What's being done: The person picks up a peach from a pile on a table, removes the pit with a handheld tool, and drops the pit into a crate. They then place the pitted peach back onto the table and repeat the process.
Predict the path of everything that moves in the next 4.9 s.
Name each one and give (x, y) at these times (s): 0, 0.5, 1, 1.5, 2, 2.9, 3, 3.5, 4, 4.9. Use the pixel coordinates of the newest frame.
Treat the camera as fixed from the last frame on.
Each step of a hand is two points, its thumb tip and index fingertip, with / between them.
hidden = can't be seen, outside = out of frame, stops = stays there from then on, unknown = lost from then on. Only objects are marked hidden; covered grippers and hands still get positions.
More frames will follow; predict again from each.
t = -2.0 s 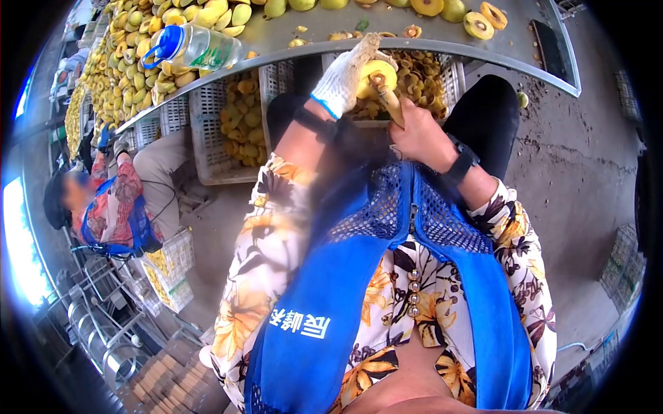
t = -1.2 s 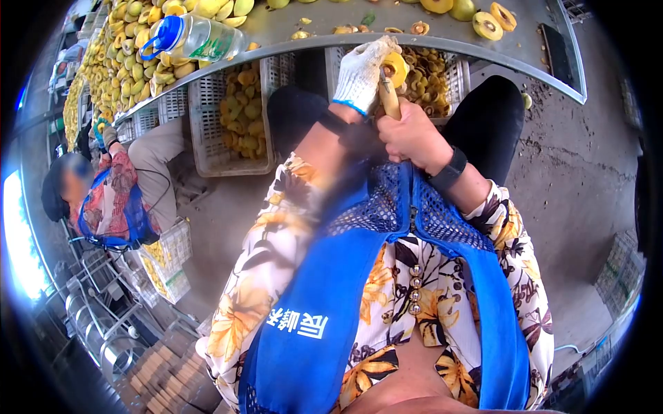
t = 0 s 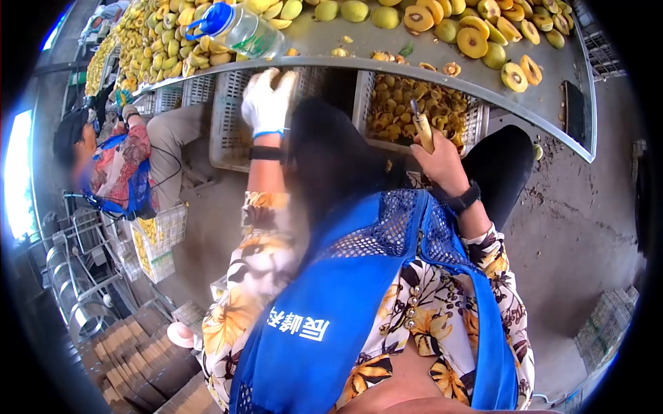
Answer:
wooden-handled pitting tool: (422, 126) (440, 134) (417, 93) (416, 114) (417, 114) (439, 94) (432, 81) (418, 108) (419, 120) (415, 128)
yellow-green peach half: (385, 17) (389, 39) (393, 65) (413, 86) (330, 82) hidden hidden hidden hidden hidden
yellow-green peach half: (355, 10) (355, 10) (355, 10) (355, 10) (355, 10) (377, 39) (386, 81) (396, 91) (415, 98) (413, 104)
left hand: (295, 69)/(283, 69) (407, 30)/(396, 12) (369, 34)/(398, 44) (408, 63)/(416, 67) (321, 59)/(331, 66) (366, 13)/(378, 33) (378, 47)/(390, 68) (378, 68)/(398, 71) (398, 80)/(411, 78) (410, 79)/(423, 95)
right hand: (416, 144)/(423, 141) (429, 149)/(435, 143) (416, 114)/(429, 110) (412, 136)/(421, 131) (412, 135)/(403, 143) (425, 112)/(440, 92) (411, 94)/(425, 76) (412, 122)/(425, 116) (415, 144)/(427, 139) (416, 148)/(424, 140)

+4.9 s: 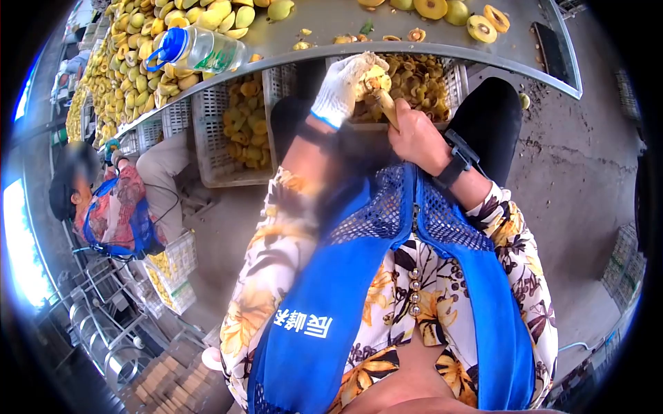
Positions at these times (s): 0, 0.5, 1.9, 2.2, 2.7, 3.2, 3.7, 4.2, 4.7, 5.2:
wooden-handled pitting tool: (386, 103) (384, 105) (390, 107) (389, 110) (372, 61) (375, 86) (370, 88) (371, 92) (372, 101) (380, 94)
yellow-green peach half: (280, 9) (280, 9) (280, 9) (290, 16) (319, 35) (358, 61) (356, 65) (365, 64) (370, 78) (285, 72)
left hand: (366, 54)/(385, 67) (366, 55)/(380, 63) (239, 67)/(229, 66) (293, 6)/outside (300, 31)/(313, 18) (336, 39)/(353, 42) (343, 43)/(352, 48) (356, 46)/(366, 49) (360, 56)/(375, 61) (267, 55)/(284, 54)
right hand: (392, 123)/(399, 113) (381, 127)/(380, 121) (396, 120)/(406, 112) (388, 128)/(399, 118) (370, 84)/(383, 73) (379, 107)/(389, 100) (371, 107)/(374, 104) (372, 114)/(375, 113) (370, 127)/(371, 126) (374, 124)/(367, 121)

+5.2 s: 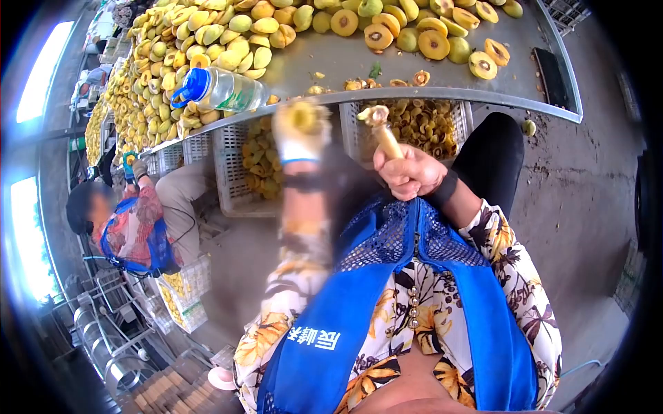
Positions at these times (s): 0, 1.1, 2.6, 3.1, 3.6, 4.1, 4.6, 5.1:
wooden-handled pitting tool: (386, 140) (421, 82) (389, 140) (388, 145) (382, 147) (398, 144) (392, 124) (390, 130)
orange-yellow peach half: (378, 37) (392, 94) (386, 112) (385, 120) (350, 115) hidden hidden hidden
yellow-green peach half: (344, 22) (344, 22) (344, 22) (344, 22) (344, 22) (364, 41) (349, 87) (380, 110)
left hand: (286, 99)/(301, 99) (379, 80)/(381, 68) (377, 95)/(382, 99) (381, 100)/(387, 106) (333, 94)/(347, 101) (366, 41)/(350, 27) (328, 70)/(353, 73) (362, 100)/(374, 93)
right hand: (380, 167)/(375, 165) (407, 94)/(403, 86) (385, 160)/(388, 159) (385, 165)/(387, 168) (380, 174)/(375, 168) (391, 165)/(405, 156) (392, 141)/(403, 131) (394, 151)/(403, 143)

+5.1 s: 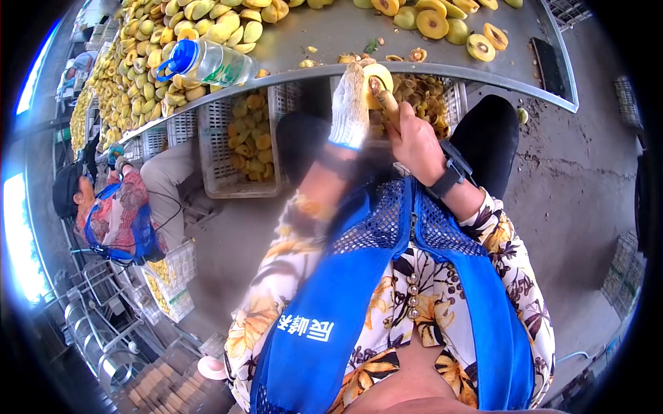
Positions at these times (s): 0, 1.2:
wooden-handled pitting tool: (387, 105) (385, 119)
yellow-green peach half: (377, 84) (389, 93)
left hand: (360, 72)/(371, 66) (377, 69)/(386, 73)
right hand: (391, 126)/(401, 118) (379, 145)/(376, 137)

